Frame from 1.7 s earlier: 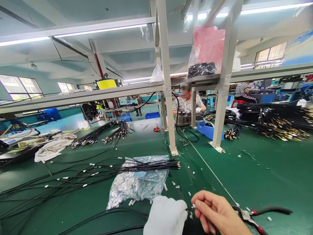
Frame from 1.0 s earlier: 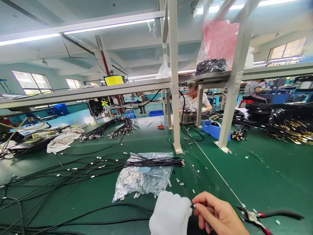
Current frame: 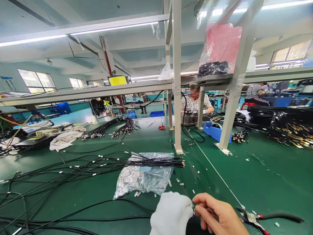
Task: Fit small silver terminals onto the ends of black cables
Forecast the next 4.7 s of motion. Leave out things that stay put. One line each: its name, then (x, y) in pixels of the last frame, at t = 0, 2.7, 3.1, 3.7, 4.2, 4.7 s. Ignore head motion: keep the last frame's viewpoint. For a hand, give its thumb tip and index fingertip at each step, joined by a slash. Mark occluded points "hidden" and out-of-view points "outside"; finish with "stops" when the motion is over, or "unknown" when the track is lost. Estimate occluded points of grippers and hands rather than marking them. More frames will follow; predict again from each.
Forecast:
black cable: (146, 210) (55, 194) (96, 163) (109, 171) hidden hidden
black cable: hidden hidden hidden hidden outside (112, 216)
left hand: (181, 208)/(187, 210) (11, 210)/(13, 210) (58, 139)/(61, 131) (108, 198)/(114, 188) outside (148, 200)/(148, 203)

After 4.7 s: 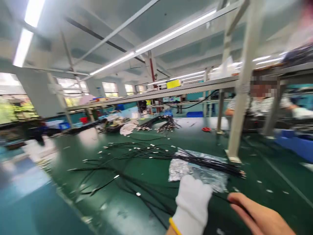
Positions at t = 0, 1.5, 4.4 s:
black cable: (171, 187) (181, 193) (187, 200)
left hand: (201, 189)/(202, 192) (206, 196)/(210, 203) (226, 217)/(236, 214)

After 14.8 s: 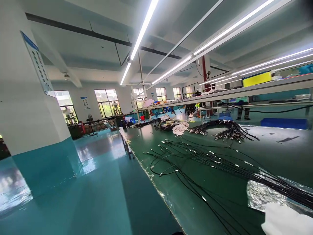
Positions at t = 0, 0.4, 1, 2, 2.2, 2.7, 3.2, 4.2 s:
black cable: hidden hidden outside outside (312, 230) (300, 230) (303, 230) hidden

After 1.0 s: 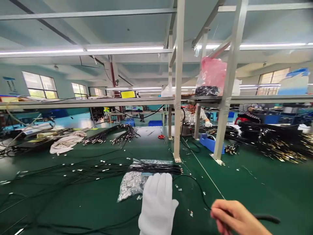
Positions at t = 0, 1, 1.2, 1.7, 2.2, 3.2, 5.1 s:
black cable: (137, 215) (137, 205) (136, 207) (133, 212) (135, 210) hidden (84, 226)
left hand: (172, 190)/(169, 174) (170, 194)/(175, 206) (174, 197)/(177, 211) (168, 194)/(174, 204) (176, 201)/(178, 213) unknown
right hand: (209, 208)/(219, 225) (195, 193)/(203, 214) (192, 210)/(188, 198) (204, 188)/(214, 206) (189, 209)/(191, 222) (194, 180)/(195, 187) (142, 186)/(139, 189)

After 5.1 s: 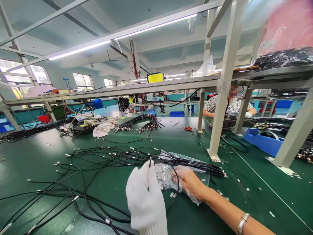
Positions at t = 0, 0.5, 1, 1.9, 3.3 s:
black cable: (125, 215) (176, 167) (170, 165) (178, 206) (179, 204)
left hand: (150, 168)/(146, 162) (172, 172)/(172, 164) (190, 179)/(196, 174) (226, 212)/(228, 212) (225, 211)/(229, 217)

